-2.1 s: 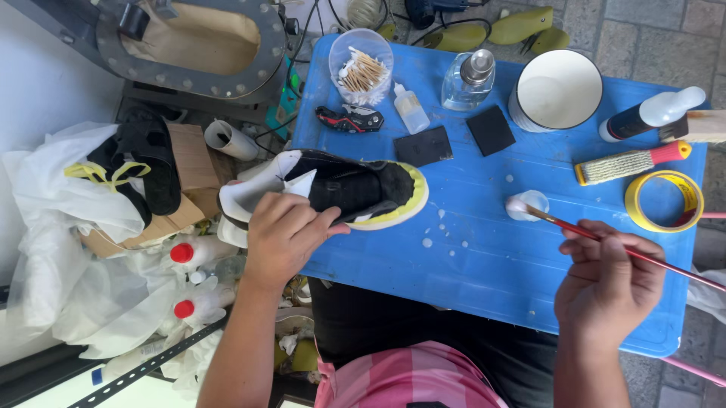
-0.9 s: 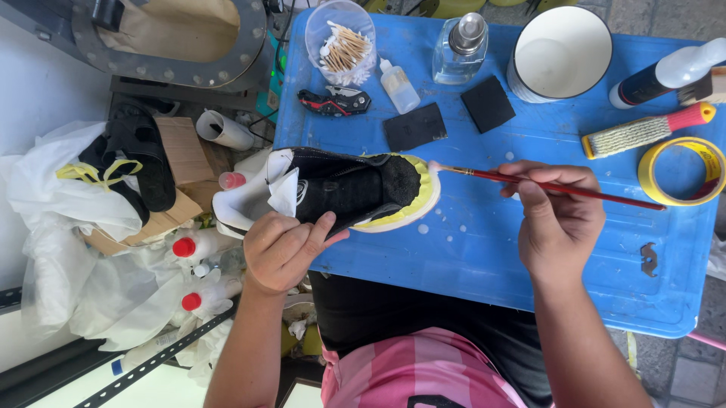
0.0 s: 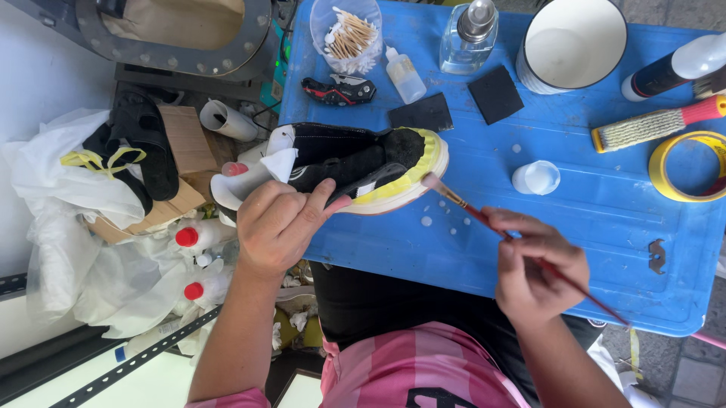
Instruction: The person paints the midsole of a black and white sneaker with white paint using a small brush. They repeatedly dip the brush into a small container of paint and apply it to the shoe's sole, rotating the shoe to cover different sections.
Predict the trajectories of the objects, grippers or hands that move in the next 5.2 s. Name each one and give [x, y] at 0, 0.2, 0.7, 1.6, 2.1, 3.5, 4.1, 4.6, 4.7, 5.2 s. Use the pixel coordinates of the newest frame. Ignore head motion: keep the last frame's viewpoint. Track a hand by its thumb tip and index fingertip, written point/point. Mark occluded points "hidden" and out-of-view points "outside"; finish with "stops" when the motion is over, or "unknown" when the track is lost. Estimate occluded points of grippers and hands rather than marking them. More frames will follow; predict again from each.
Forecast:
red-handled paintbrush: [524, 248] [558, 220] [567, 190] [550, 203] [545, 219] [557, 209] [566, 241] [600, 223] [605, 226] [571, 292]
black and white sneaker with yellow tape: [338, 173] [337, 173] [337, 176] [329, 175] [331, 170] [318, 170] [337, 181] [362, 173] [367, 165] [416, 150]
left hand: [346, 200]/[329, 182] [340, 198]/[324, 183] [327, 208]/[313, 191] [321, 213]/[296, 189] [325, 196]/[299, 170] [270, 174]/[263, 143] [319, 176]/[311, 155] [358, 140]/[349, 140] [361, 121]/[359, 122] [409, 103]/[408, 105]
right hand: [507, 243]/[525, 241] [543, 215]/[558, 216] [558, 189]/[568, 188] [548, 202]/[554, 196] [532, 218]/[547, 215] [545, 203]/[545, 199] [535, 227]/[567, 220] [601, 237]/[627, 221] [626, 252]/[649, 232] [552, 295]/[572, 286]

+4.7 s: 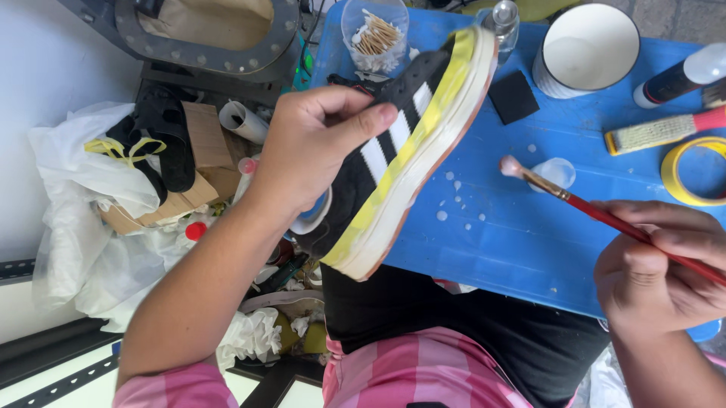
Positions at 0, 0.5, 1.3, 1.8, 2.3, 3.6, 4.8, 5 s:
red-handled paintbrush: [618, 224] [584, 290] [586, 285] [663, 315] [703, 349] hidden hidden hidden
black and white sneaker with yellow tape: [395, 156] [445, 149] [464, 150] [498, 147] [576, 149] outside [665, 344] [643, 322]
left hand: [392, 114]/[389, 117] [437, 101]/[435, 104] [447, 86]/[443, 97] [473, 75]/[469, 79] [549, 4]/[556, 5] outside outside [671, 106]/[660, 81]
right hand: [639, 248]/[661, 231] [565, 292]/[586, 284] [569, 288]/[584, 292] [674, 344]/[687, 345] [694, 366]/outside outside [584, 366]/[599, 364] [564, 345]/[580, 343]

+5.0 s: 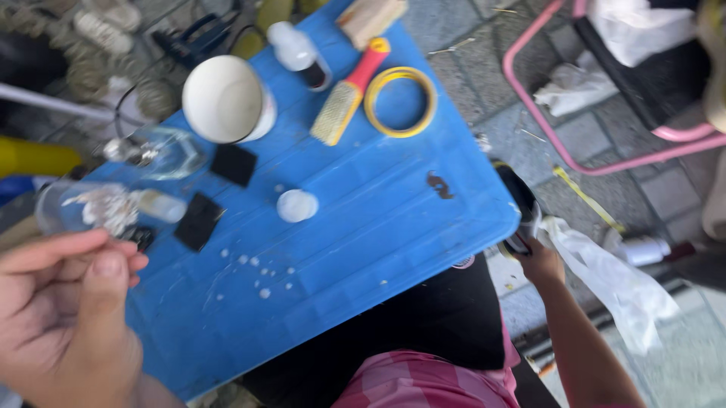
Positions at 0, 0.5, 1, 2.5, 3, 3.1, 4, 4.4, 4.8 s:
red-handled paintbrush: hidden hidden [692, 190] hidden [308, 342] [303, 342] [428, 149] [377, 167] [378, 163]
black and white sneaker with yellow tape: [517, 210] [507, 255] [507, 255] hidden hidden hidden hidden hidden hidden
black and white sneaker with yellow tape: [717, 79] outside outside hidden [115, 404] outside [157, 384] [166, 365] [184, 348]
left hand: [117, 245]/[97, 232] [19, 284]/outside [208, 290]/[195, 275] [194, 343]/[176, 327] [159, 380]/[142, 368] [158, 383]/[143, 371] [279, 332]/[244, 356] [275, 367]/[250, 373] [277, 383]/[224, 370]
right hand: [512, 256]/[524, 241] [583, 207]/[592, 209] outside unknown

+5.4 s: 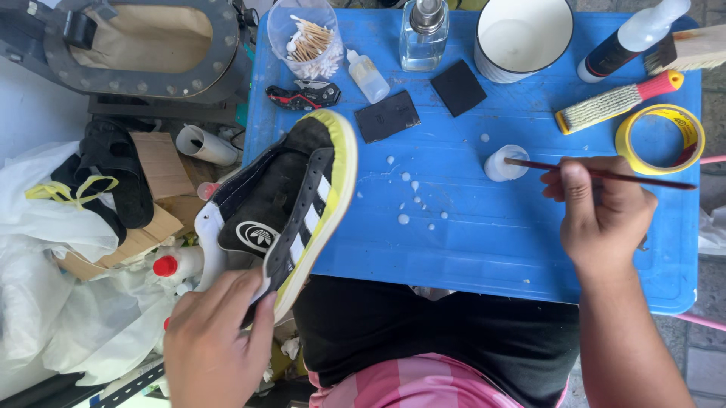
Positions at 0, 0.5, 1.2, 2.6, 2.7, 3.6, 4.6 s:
red-handled paintbrush: [601, 173] [631, 162] [595, 178] [612, 228] [620, 213] [609, 185] [566, 208]
black and white sneaker with yellow tape: [286, 213] [386, 178] [397, 172] stops
left hand: [270, 294]/[261, 272] [324, 239]/[316, 214] [335, 224]/[332, 198] [341, 219]/[341, 186] stops
right hand: [573, 162]/[569, 172] [659, 155]/[633, 170] [624, 174]/[596, 186] [619, 238]/[614, 230] [619, 204]/[609, 210] [657, 182]/[616, 199] [574, 214]/[575, 208]

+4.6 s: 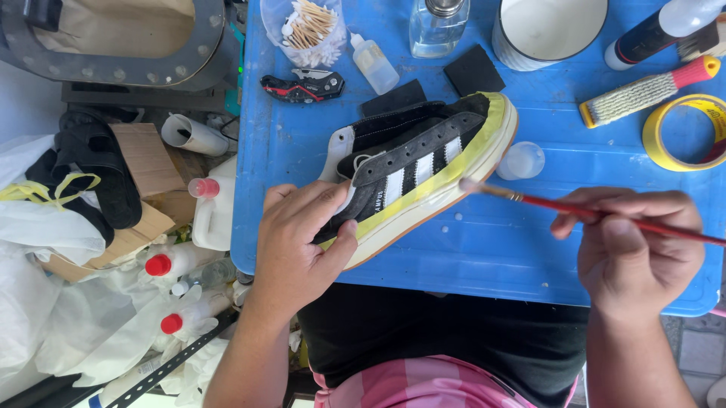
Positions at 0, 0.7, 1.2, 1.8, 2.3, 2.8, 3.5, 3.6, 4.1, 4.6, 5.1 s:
red-handled paintbrush: [596, 213] [593, 209] [620, 200] [641, 194] [637, 170] [606, 221] [591, 261] [599, 264] [552, 235] [566, 279] [611, 180]
black and white sneaker with yellow tape: [414, 176] [412, 175] [413, 176] [416, 175] [415, 162] [416, 168] [413, 160] [410, 160] stops
left hand: [352, 224]/[347, 187] [348, 225]/[346, 185] [348, 223]/[345, 184] [349, 223]/[347, 184] [363, 224]/[350, 189] [384, 227]/[368, 194] [392, 230]/[374, 197] stops
right hand: [605, 220]/[605, 212] [611, 206]/[600, 199] [631, 205]/[624, 200] [609, 176]/[616, 188] [710, 177]/[675, 188] [588, 220]/[600, 206] [579, 260]/[590, 239] [600, 260]/[606, 238] [539, 244]/[561, 223] [524, 289]/[553, 259] [637, 193]/[621, 195]

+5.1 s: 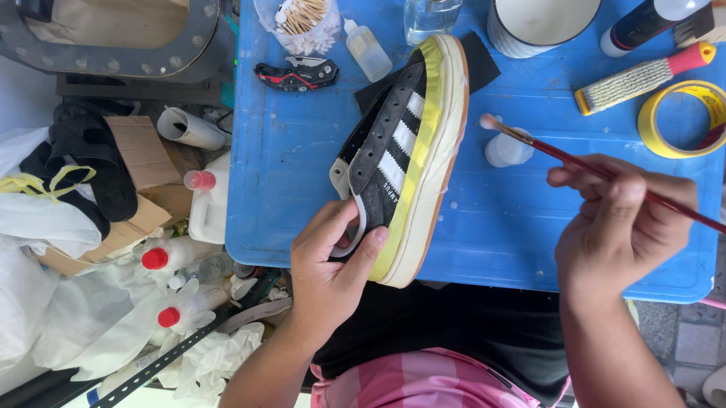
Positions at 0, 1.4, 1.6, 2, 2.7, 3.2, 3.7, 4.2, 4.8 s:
red-handled paintbrush: [607, 175] [556, 257] [552, 284] [557, 271] [560, 291] [621, 181] [609, 150] [570, 221] [551, 259]
right hand: [632, 188]/[617, 190] [516, 254]/[532, 234] [508, 280]/[518, 253] [516, 263]/[533, 238] [507, 284]/[519, 252] [626, 195]/[625, 195] [630, 148]/[615, 159] [582, 241]/[576, 218] [530, 257]/[546, 239]

